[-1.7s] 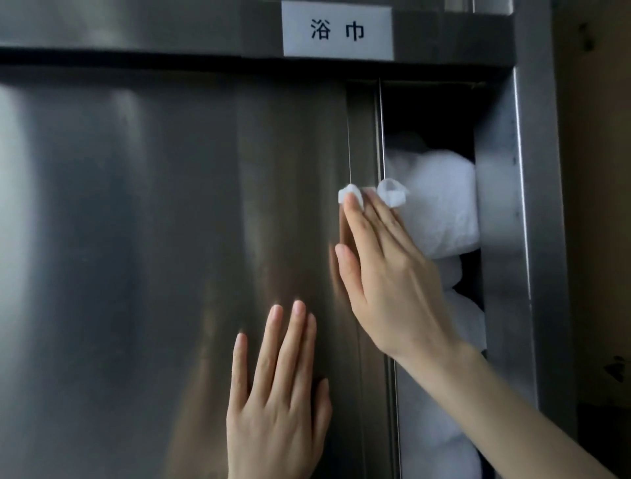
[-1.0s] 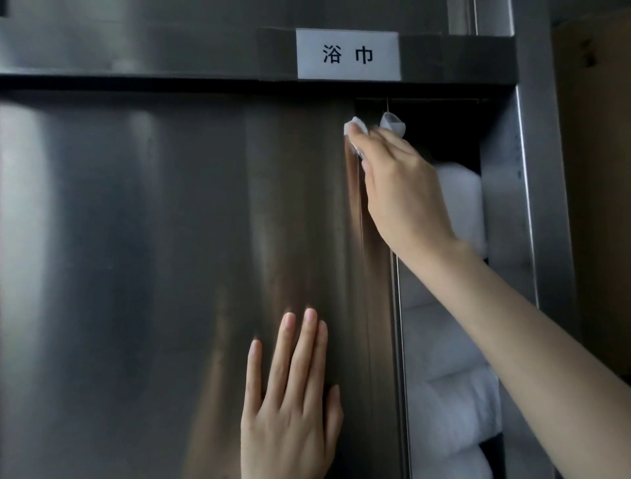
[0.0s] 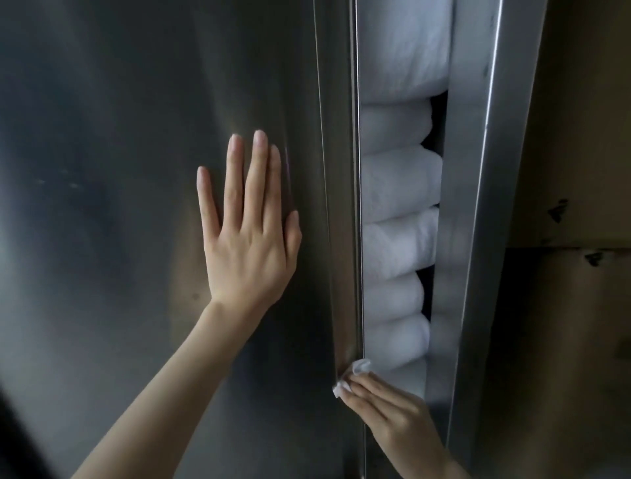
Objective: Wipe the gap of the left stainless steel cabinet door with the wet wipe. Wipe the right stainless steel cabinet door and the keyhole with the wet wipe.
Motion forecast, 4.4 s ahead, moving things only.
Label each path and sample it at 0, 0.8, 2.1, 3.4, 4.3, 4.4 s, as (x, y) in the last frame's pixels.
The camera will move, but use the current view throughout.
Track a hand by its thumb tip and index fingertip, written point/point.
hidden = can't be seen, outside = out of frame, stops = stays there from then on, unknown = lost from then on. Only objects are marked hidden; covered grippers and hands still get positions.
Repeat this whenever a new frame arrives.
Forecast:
white wet wipe: (352, 376) (473, 274) (490, 284) hidden hidden hidden
large steel sliding door: (177, 227) (234, 195) (283, 193) hidden hidden hidden
left hand: (283, 205)/(262, 149) (359, 199)/(344, 140) (407, 293)/(425, 247) unknown
right hand: (348, 388)/(339, 387) (464, 297)/(458, 280) (484, 282)/(488, 267) unknown

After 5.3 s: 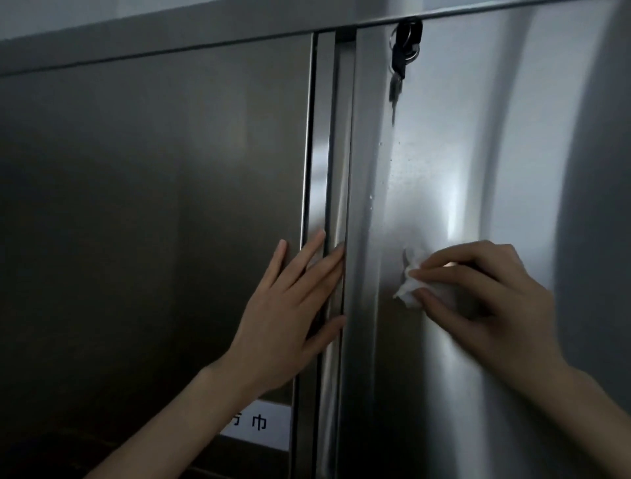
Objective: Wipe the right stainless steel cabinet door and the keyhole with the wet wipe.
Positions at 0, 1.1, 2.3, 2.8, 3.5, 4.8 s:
white wet wipe: (414, 281) (324, 171) (334, 37) (327, 136) (323, 290) outside
left hand: (346, 308)/(345, 257) (301, 261)/(289, 203) (303, 263)/(291, 206) (302, 260)/(288, 204) (296, 353)/(285, 290) (288, 437)/(284, 377)
right hand: (417, 279)/(418, 271) (334, 180)/(331, 170) (357, 82)/(335, 63) (338, 152)/(333, 153) (339, 304)/(332, 295) outside

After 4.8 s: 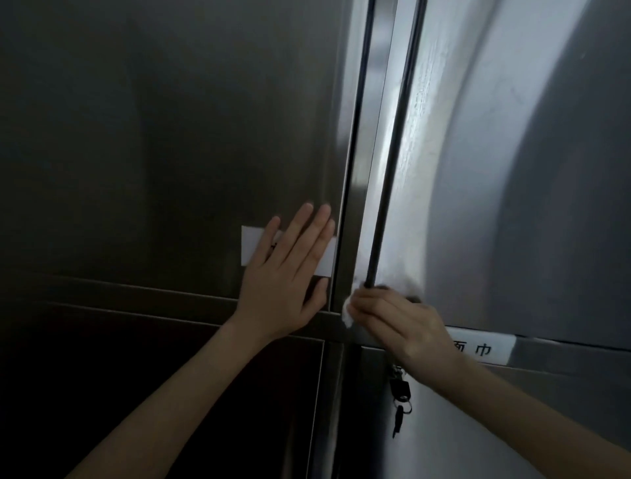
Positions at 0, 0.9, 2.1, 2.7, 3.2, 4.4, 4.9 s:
white wet wipe: (349, 309) (362, 267) (389, 103) (371, 276) (381, 389) (412, 440) outside
small hinged steel door with keyed lock: (473, 435) (473, 435) (473, 435) (473, 435) (473, 435) outside outside
left hand: (326, 268)/(329, 212) (325, 268)/(327, 213) (355, 162)/(356, 92) (303, 285)/(294, 234) (330, 407)/(323, 340) (349, 377)/(323, 359) (348, 414)/(320, 376)
right hand: (358, 308)/(353, 297) (371, 280)/(362, 274) (387, 118)/(398, 128) (377, 277)/(384, 286) (393, 408)/(395, 407) (425, 463)/(431, 467) outside

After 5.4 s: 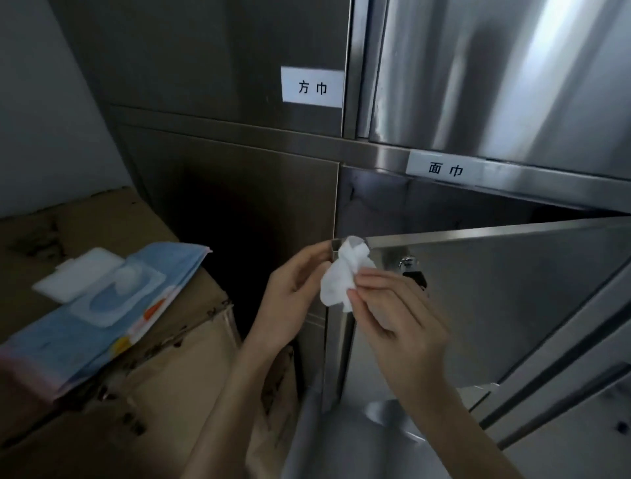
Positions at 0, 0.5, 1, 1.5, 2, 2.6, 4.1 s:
white wet wipe: (345, 273) (379, 335) (389, 370) (418, 383) (378, 402) (361, 445) (361, 437)
small hinged steel door with keyed lock: (468, 316) (558, 405) (546, 396) (570, 404) (521, 381) (515, 394) (539, 404)
left hand: (327, 266)/(338, 242) (352, 360)/(366, 308) (357, 387)/(376, 328) (387, 429)/(408, 367) (378, 439)/(366, 362) (386, 437)/(371, 341) (424, 348)/(421, 349)
right hand: (355, 287)/(360, 287) (397, 338)/(400, 317) (379, 384)/(408, 356) (419, 392)/(438, 370) (378, 404)/(394, 385) (366, 445)/(380, 424) (364, 435)/(374, 421)

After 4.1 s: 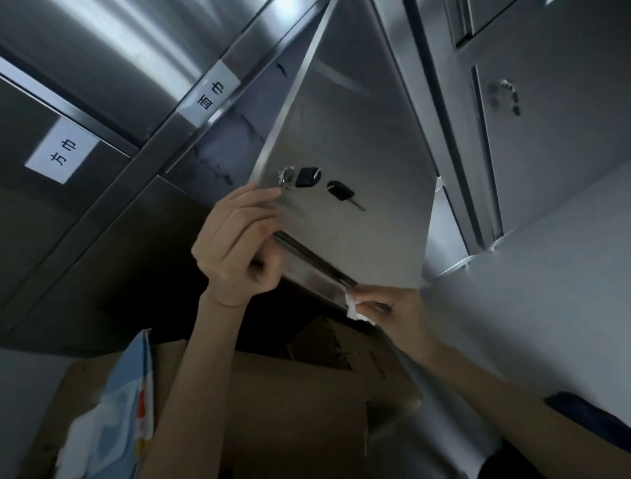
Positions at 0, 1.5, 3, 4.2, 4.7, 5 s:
white wet wipe: (355, 306) (362, 288) (398, 293) (321, 280) (359, 306) (382, 324)
right hand: (357, 303)/(351, 288) (352, 286)/(348, 278) (400, 287)/(407, 290) (334, 287)/(335, 264) (360, 314)/(364, 293) (381, 329)/(385, 310)

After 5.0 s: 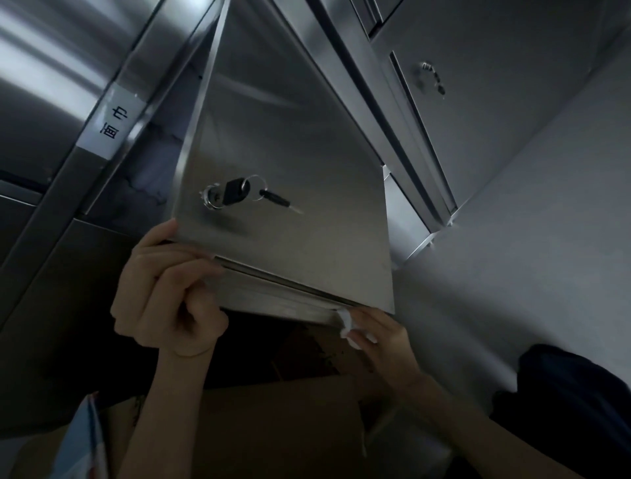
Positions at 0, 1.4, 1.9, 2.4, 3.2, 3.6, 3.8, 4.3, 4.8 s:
white wet wipe: (348, 327) (359, 287) (347, 287) (403, 310) (275, 280) (226, 267) (207, 258) (189, 235) (196, 231)
small hinged steel door with keyed lock: hidden (305, 147) (306, 153) (307, 159) (252, 165) (225, 163) (221, 159) (227, 155) (221, 151)
right hand: (349, 332)/(349, 312) (361, 300)/(354, 294) (346, 309)/(331, 284) (402, 314)/(396, 322) (261, 252)/(254, 257) (238, 269)/(213, 254) (213, 256)/(194, 244) (192, 232)/(172, 219) (200, 222)/(187, 216)

